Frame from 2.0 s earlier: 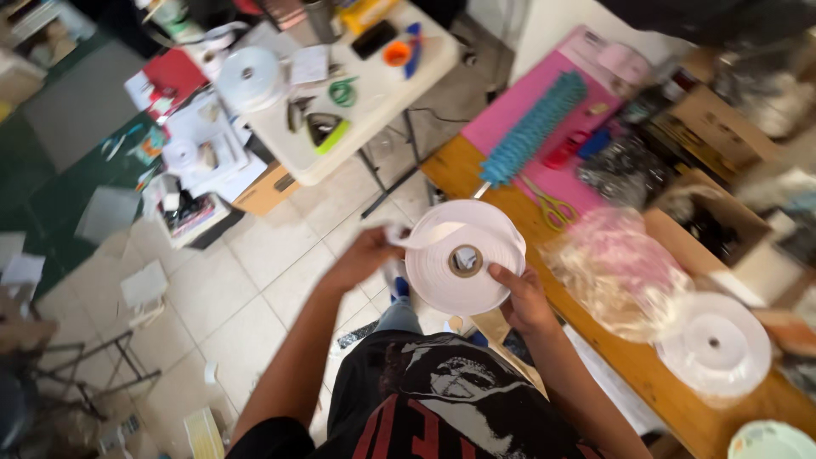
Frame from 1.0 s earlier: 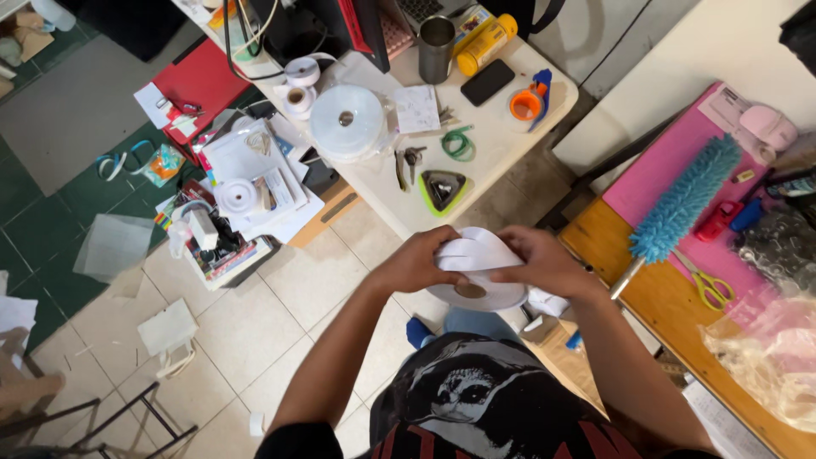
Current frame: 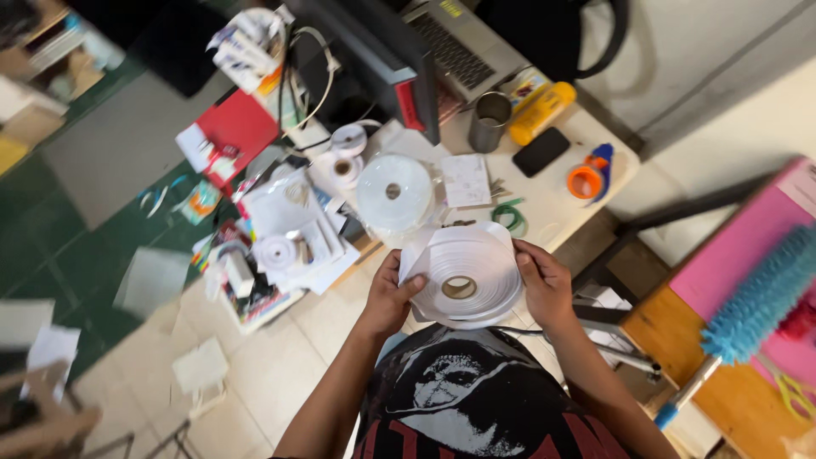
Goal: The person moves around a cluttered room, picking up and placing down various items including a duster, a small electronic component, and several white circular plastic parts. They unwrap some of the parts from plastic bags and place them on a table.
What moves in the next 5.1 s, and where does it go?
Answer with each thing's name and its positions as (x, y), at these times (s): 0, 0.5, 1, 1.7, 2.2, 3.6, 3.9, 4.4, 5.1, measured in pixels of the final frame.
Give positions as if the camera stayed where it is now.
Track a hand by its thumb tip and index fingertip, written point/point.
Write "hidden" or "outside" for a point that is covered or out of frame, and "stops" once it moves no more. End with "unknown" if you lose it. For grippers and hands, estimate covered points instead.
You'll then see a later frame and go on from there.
large white ribbon roll: (460, 277) (480, 305) (505, 450) outside outside outside outside (405, 457) (207, 374)
left hand: (425, 280)/(419, 260) (411, 280)/(424, 266) (463, 450)/(505, 418) outside/(572, 453) outside/(604, 430) outside/(560, 456) (510, 448)/(527, 433) outside/(398, 443) (137, 383)/(137, 353)
right hand: (522, 260)/(519, 245) (507, 334)/(544, 297) outside/(536, 458) outside outside outside outside (457, 419)/(448, 393) (256, 371)/(280, 326)

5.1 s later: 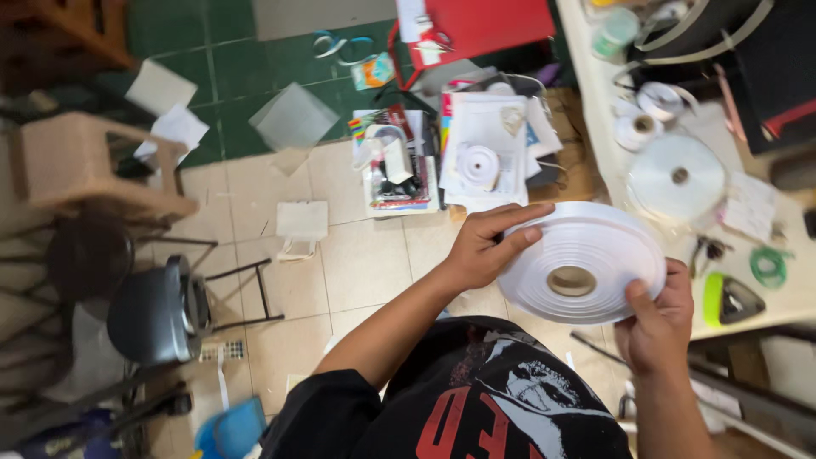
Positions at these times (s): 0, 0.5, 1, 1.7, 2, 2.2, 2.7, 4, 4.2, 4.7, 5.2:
large white ribbon roll: (580, 264) (564, 232) (743, 245) (715, 338) (625, 377) (614, 379) (552, 450) outside outside outside outside
left hand: (539, 238)/(551, 210) (528, 222)/(526, 189) (719, 247)/(741, 223) (740, 321)/(755, 323) (671, 366)/(679, 376) (664, 387)/(674, 399) (586, 447)/outside outside outside outside outside
right hand: (625, 287)/(643, 258) (591, 256)/(602, 220) (728, 275)/(755, 249) (727, 357)/(762, 357) (647, 429)/(655, 434) (604, 406)/(614, 431) (533, 446)/outside outside outside outside outside

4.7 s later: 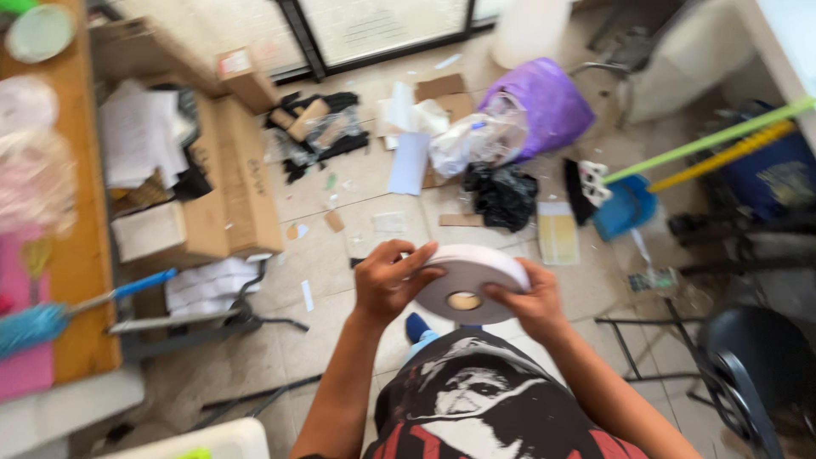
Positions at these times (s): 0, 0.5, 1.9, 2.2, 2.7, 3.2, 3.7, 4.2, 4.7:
large white ribbon roll: (467, 284) (450, 291) (406, 149) (346, 147) (304, 147) (326, 229) (330, 179) (300, 101) (234, 52)
clear plastic bag: (333, 130) (333, 130) (333, 130) (333, 130) (333, 130) (333, 130) (328, 143) (252, 81) (143, 18)
left hand: (438, 272)/(432, 245) (423, 277)/(429, 259) (367, 138)/(365, 128) (303, 157)/(300, 153) (273, 160)/(280, 160) (297, 235)/(309, 236) (304, 187)/(314, 187) (265, 116)/(273, 115) (181, 60)/(189, 53)
right hand: (488, 289)/(492, 272) (478, 298)/(470, 264) (422, 139)/(413, 128) (355, 119)/(355, 123) (306, 112)/(310, 123) (347, 114)/(359, 109) (329, 128)/(336, 127) (265, 75)/(262, 81) (163, 9)/(161, 35)

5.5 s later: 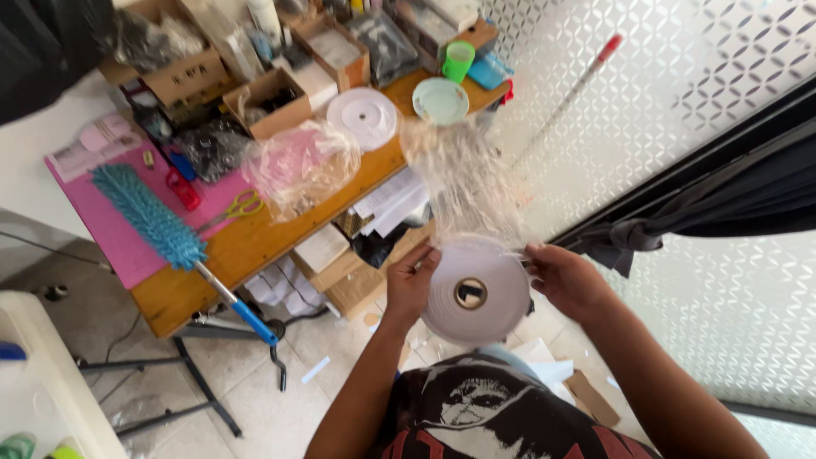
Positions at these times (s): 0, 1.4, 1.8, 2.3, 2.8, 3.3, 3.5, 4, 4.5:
large white ribbon roll: (473, 292) (477, 298) (470, 291) (480, 301) (471, 288) (465, 305) (456, 311) (435, 241) (457, 236)
clear plastic bag: (462, 181) (457, 207) (450, 194) (437, 224) (432, 230) (454, 249) (456, 261) (441, 225) (458, 234)
left hand: (437, 254)/(438, 243) (427, 301)/(422, 294) (420, 294)/(416, 297) (432, 315)/(438, 314) (428, 302)/(435, 301) (427, 312)/(428, 307) (421, 325)/(421, 316) (411, 268)/(412, 262) (446, 263)/(420, 247)
right hand: (532, 247)/(525, 256) (498, 284)/(487, 273) (498, 280)/(486, 265) (509, 285)/(500, 264) (518, 257)/(510, 256) (522, 290)/(519, 293) (521, 314)/(520, 316) (490, 287)/(485, 287) (495, 236)/(471, 240)

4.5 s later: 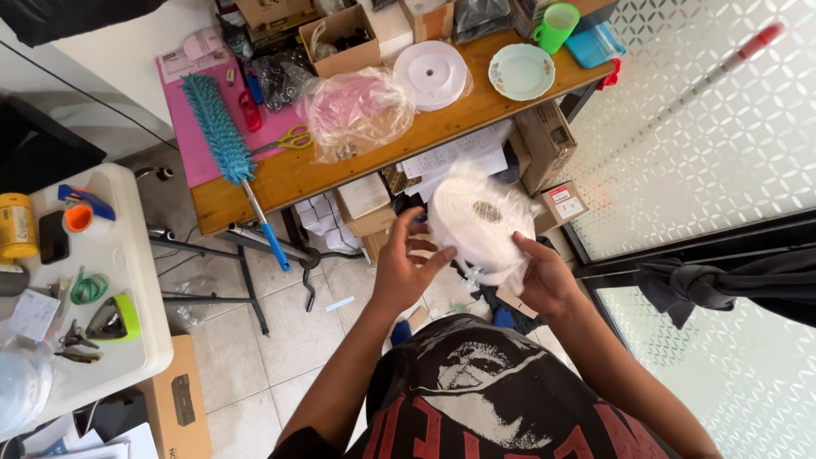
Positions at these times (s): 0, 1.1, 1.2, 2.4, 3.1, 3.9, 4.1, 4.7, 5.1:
large white ribbon roll: (479, 223) (393, 221) (381, 205) (433, 171) (409, 116) (433, 175) (439, 194) (432, 76) (432, 92)
clear plastic bag: (483, 221) (384, 206) (371, 186) (433, 168) (409, 112) (433, 175) (441, 191) (432, 79) (430, 95)
left hand: (446, 247)/(430, 223) (301, 209)/(305, 224) (317, 226)/(287, 196) (402, 179)/(408, 153) (374, 119)/(375, 84) (397, 170)/(395, 166) (396, 211)/(408, 191) (419, 77)/(411, 81) (412, 108)/(399, 102)
right hand: (519, 235)/(494, 231) (435, 151)/(434, 156) (422, 134)/(418, 138) (470, 139)/(460, 133) (466, 51)/(450, 40) (453, 158)/(435, 145) (451, 168)/(436, 176) (447, 75)/(454, 78) (461, 100)/(470, 86)

